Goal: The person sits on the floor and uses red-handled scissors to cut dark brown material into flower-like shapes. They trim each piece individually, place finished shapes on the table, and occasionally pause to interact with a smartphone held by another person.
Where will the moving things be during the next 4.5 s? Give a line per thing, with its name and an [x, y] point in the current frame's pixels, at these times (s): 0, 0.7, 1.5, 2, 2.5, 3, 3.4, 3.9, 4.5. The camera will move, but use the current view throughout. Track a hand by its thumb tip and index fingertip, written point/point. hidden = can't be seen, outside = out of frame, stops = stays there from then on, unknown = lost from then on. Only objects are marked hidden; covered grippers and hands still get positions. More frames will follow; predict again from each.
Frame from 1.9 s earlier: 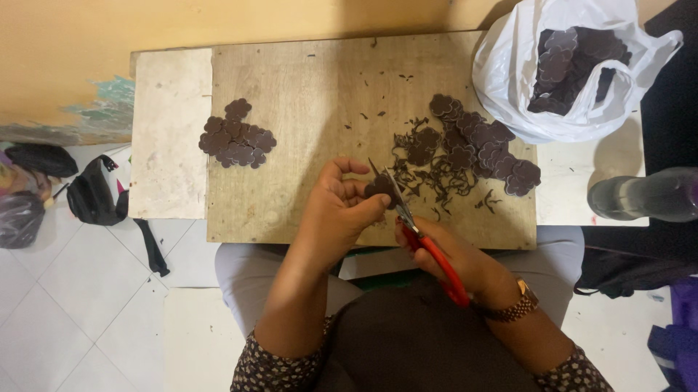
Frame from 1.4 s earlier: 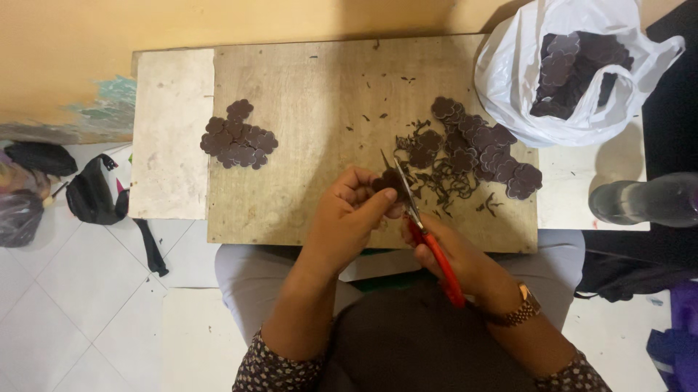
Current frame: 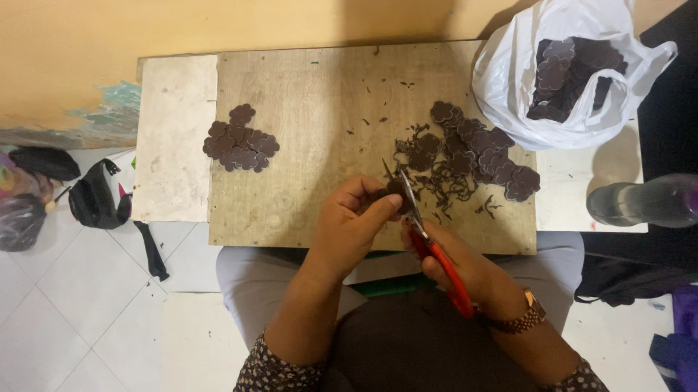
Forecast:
red-handled scissors: [425, 238] [429, 237] [433, 238] [438, 232] [437, 232] [431, 228] stops
dark brown flower-shaped cutout: [397, 196] [403, 201] [407, 203] [415, 197] [411, 197] [406, 192] [402, 191] [399, 192] [394, 193]
left hand: [396, 202]/[392, 199] [404, 204]/[405, 201] [405, 203]/[409, 203] [412, 196]/[417, 198] [410, 196]/[415, 197] [408, 192]/[409, 189] [405, 191]/[404, 187] [398, 188]/[405, 186] [393, 187]/[400, 187]
right hand: [426, 263]/[403, 244] [437, 259]/[403, 239] [446, 262]/[403, 240] [450, 256]/[408, 235] [445, 253]/[409, 239] [426, 243]/[402, 220] [422, 240]/[411, 238] [429, 241]/[420, 242] [421, 244]/[415, 247]

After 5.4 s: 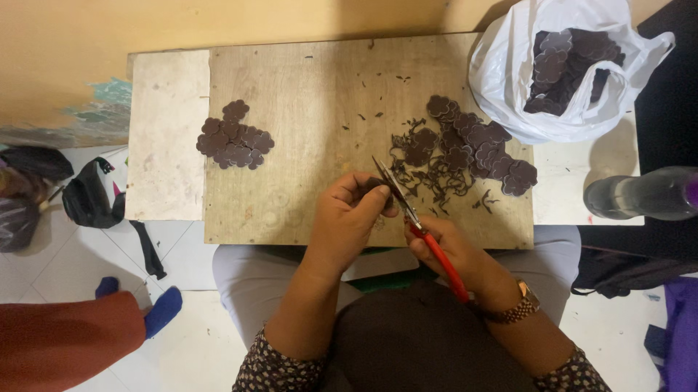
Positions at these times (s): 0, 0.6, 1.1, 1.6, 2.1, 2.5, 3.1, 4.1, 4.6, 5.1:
left hand: [382, 188]/[387, 187] [381, 191]/[384, 187] [377, 186]/[384, 167] [382, 192]/[363, 156] [383, 193]/[366, 161] [383, 194]/[364, 165] [377, 197]/[361, 167] [383, 204]/[371, 175] [385, 201]/[375, 187] [390, 201]/[383, 195]
right hand: [415, 243]/[417, 251] [411, 236]/[414, 247] [411, 248]/[403, 240] [410, 250]/[405, 245] [409, 249]/[404, 246] [414, 245]/[414, 253] [411, 246]/[414, 253] [413, 259]/[405, 250] [417, 257]/[408, 251] [421, 258]/[399, 244]

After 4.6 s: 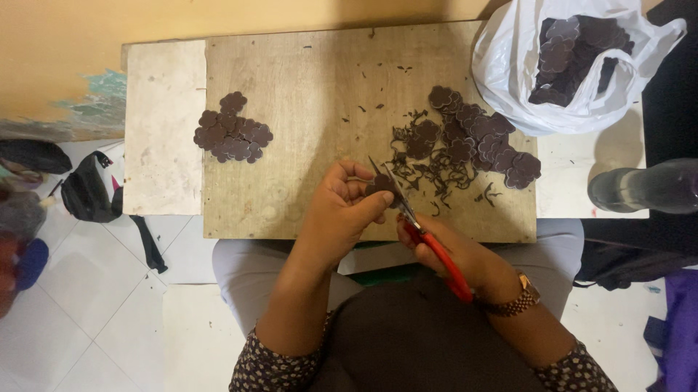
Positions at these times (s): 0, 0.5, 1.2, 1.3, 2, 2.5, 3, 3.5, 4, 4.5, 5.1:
red-handled scissors: [418, 230] [419, 229] [420, 227] [420, 226] [421, 221] [421, 216] [420, 218] [420, 220] [414, 223] stops
dark brown flower-shaped cutout: [382, 188] [388, 188] [389, 190] [390, 189] [393, 188] [395, 182] [392, 180] [385, 181] [373, 180] [363, 177] [364, 175]
left hand: [385, 193]/[375, 178] [390, 192]/[383, 187] [395, 191]/[394, 190] [395, 192]/[395, 189] [397, 187]/[398, 187] [400, 180]/[399, 179] [394, 179]/[395, 175] [388, 178]/[391, 177] [377, 181]/[379, 183] [372, 179]/[376, 179] [372, 178]/[374, 178]
right hand: [418, 251]/[409, 245] [422, 252]/[399, 237] [426, 252]/[402, 241] [421, 247]/[401, 236] [429, 240]/[395, 230] [411, 230]/[392, 212] [407, 227]/[406, 231] [411, 229]/[411, 239] [402, 234]/[412, 241] stops

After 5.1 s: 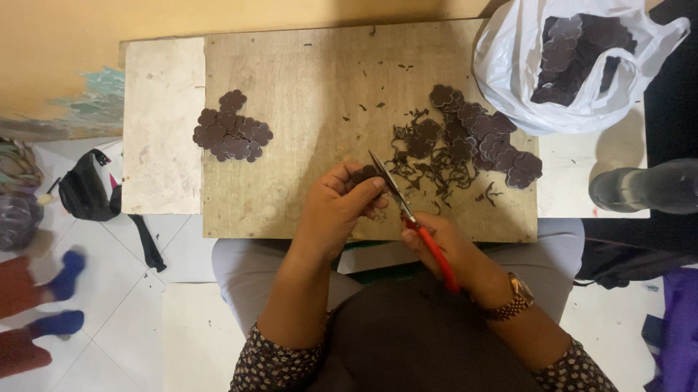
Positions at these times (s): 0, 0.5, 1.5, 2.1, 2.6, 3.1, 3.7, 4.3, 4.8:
red-handled scissors: [413, 223] [414, 225] [412, 223] [412, 222] [415, 222] [416, 232] [469, 194] [460, 181] [418, 226]
dark brown flower-shaped cutout: [366, 177] [368, 176] [372, 176] [374, 177] [369, 177] [369, 191] [359, 160] [342, 160] [378, 181]
left hand: [375, 181]/[377, 180] [375, 183]/[372, 178] [381, 182]/[380, 177] [382, 183]/[379, 177] [372, 180]/[375, 179] [378, 197]/[381, 196] [326, 160]/[365, 154] [352, 162]/[357, 154] [379, 190]/[380, 176]
right hand: [403, 234]/[411, 245] [406, 243]/[410, 247] [407, 235]/[407, 244] [404, 230]/[403, 245] [410, 237]/[402, 242] [406, 251]/[412, 250] [471, 190]/[445, 193] [444, 182]/[439, 194] [408, 257]/[398, 236]

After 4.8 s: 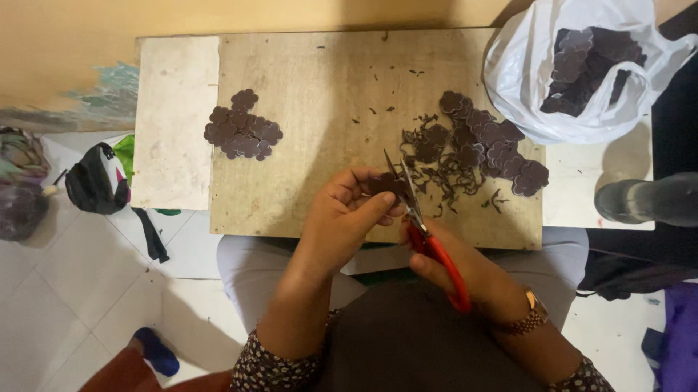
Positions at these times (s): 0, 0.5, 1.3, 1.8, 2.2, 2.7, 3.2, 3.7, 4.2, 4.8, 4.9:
red-handled scissors: [423, 232] [424, 235] [428, 239] [424, 242] [426, 246] [424, 243] stops
dark brown flower-shaped cutout: [387, 187] [392, 187] [393, 193] [409, 192] stops
left hand: [387, 195]/[388, 182] [392, 192]/[387, 178] [389, 197]/[388, 188] [384, 200]/[364, 165] [388, 205]/[366, 165] [389, 204]/[365, 161] [392, 205]/[368, 165] [392, 205]/[368, 167] stops
right hand: [413, 263]/[403, 241] [419, 265]/[404, 245] [432, 268]/[414, 253] [425, 273]/[413, 257] [434, 277]/[410, 262] [430, 273]/[414, 261] [433, 273]/[413, 263] [431, 272]/[411, 263] [430, 274]/[412, 262] [434, 267]/[423, 264] [432, 263]/[421, 264]

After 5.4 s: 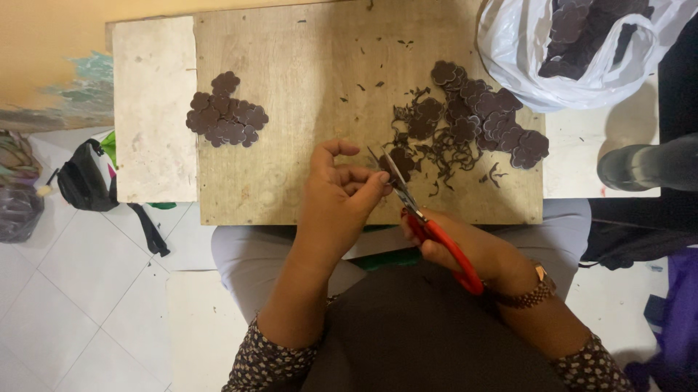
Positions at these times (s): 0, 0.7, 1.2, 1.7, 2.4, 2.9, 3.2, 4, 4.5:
red-handled scissors: [420, 218] [419, 214] [422, 213] [434, 192] [466, 160] [411, 186] [399, 192] [435, 185] [486, 178]
dark brown flower-shaped cutout: [398, 161] [398, 161] [383, 149] [368, 154] [272, 118] [294, 129] [304, 136] [304, 145] hidden
left hand: [381, 175]/[356, 149] [380, 170]/[353, 148] [372, 165]/[368, 144] [374, 163]/[367, 157] [293, 135]/[287, 123] [309, 144]/[300, 141] [316, 151]/[301, 136] [309, 141]/[303, 126] [243, 113]/[195, 91]
right hand: [427, 250]/[412, 241] [424, 237]/[421, 239] [426, 240]/[404, 229] [431, 215]/[416, 207] [469, 162]/[446, 175] [405, 215]/[395, 198] [395, 227]/[384, 203] [427, 205]/[423, 194] [484, 176]/[462, 177]

